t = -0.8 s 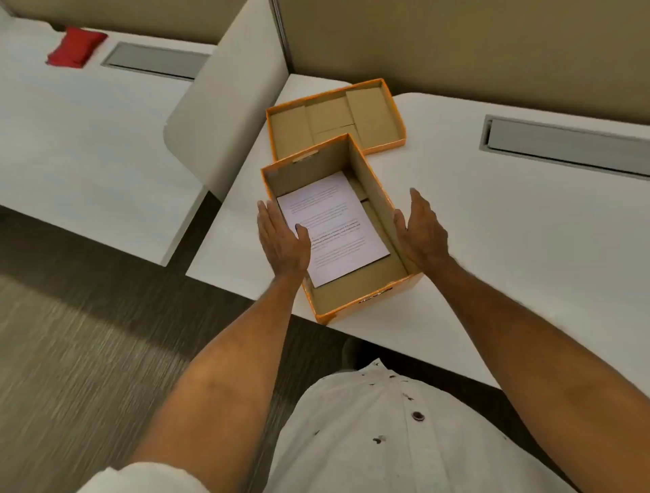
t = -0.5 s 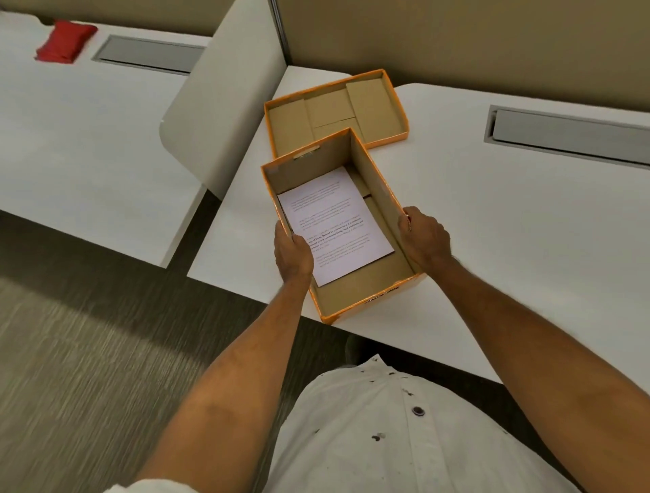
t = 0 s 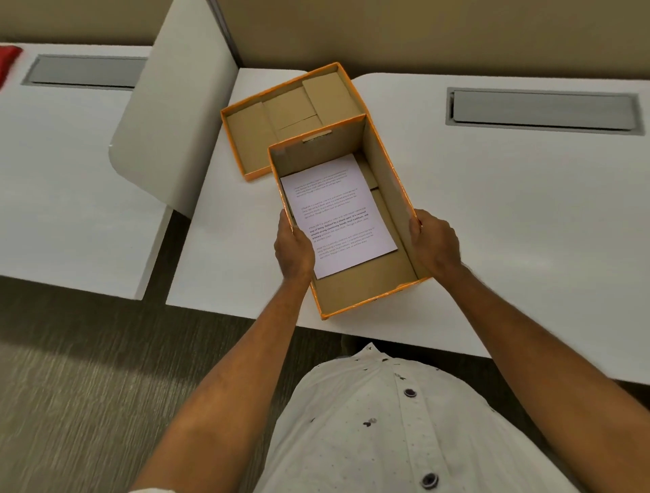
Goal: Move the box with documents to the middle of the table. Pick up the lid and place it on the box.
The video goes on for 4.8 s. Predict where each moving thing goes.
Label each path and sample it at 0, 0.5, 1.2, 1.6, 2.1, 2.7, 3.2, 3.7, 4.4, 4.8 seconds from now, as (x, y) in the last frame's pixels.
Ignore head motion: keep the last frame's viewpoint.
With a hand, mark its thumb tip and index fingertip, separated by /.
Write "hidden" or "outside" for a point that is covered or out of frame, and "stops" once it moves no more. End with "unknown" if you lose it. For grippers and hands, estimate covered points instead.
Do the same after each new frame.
orange cardboard box with documents: (347, 219) (434, 199) (456, 197) (462, 203) stops
orange box lid: (292, 117) (292, 117) (292, 117) (292, 117) (292, 117) (292, 117) (294, 116) (286, 105) (298, 44) (400, 72)
left hand: (297, 223)/(289, 208) (387, 188)/(382, 169) (421, 176)/(415, 158) (423, 177)/(404, 162) (323, 166)/(309, 157) (239, 152)/(227, 148) (237, 157)/(241, 155) (225, 130)/(222, 120) (262, 88)/(243, 60) (362, 137)/(351, 101)
right hand: (415, 215)/(415, 225) (516, 218)/(509, 225) (543, 216)/(535, 223) (531, 211)/(552, 196) (425, 143)/(442, 124) (312, 132)/(325, 117) (310, 147)/(315, 151) (312, 137)/(314, 142) outside/(294, 12) outside/(425, 44)

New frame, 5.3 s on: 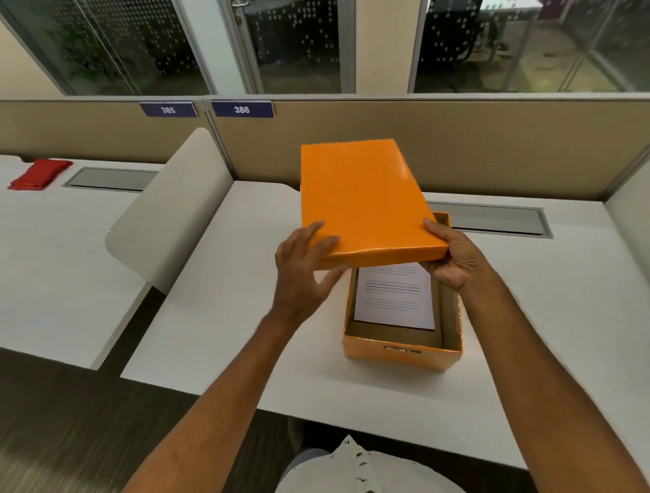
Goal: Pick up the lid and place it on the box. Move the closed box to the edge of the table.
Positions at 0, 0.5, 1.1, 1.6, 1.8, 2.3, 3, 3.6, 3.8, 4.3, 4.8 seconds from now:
orange cardboard box with documents: (403, 303) (403, 303) (403, 303) (403, 303) (403, 303) (395, 371) (394, 372) (495, 340) (534, 328) (566, 318) (565, 318)
orange box lid: (366, 201) (410, 235) (405, 271) (403, 273) (404, 274) (403, 276) (404, 276) (514, 242) (551, 233) (585, 226) (582, 227)
left hand: (340, 260)/(328, 233) (350, 243)/(358, 246) (348, 277)/(356, 277) (351, 275)/(356, 276) (356, 264)/(361, 269) (356, 262)/(359, 265) (359, 261)/(364, 264) (476, 224)/(478, 225) (512, 214)/(512, 216) (548, 207)/(545, 209) (546, 207)/(542, 209)
right hand: (424, 226)/(425, 230) (469, 289)/(468, 273) (458, 311)/(459, 303) (458, 294)/(457, 302) (450, 278)/(459, 280) (446, 276)/(457, 272) (451, 276)/(454, 285) (584, 237)/(575, 246) (624, 224)/(613, 233) outside/(640, 227) (647, 215)/(636, 225)

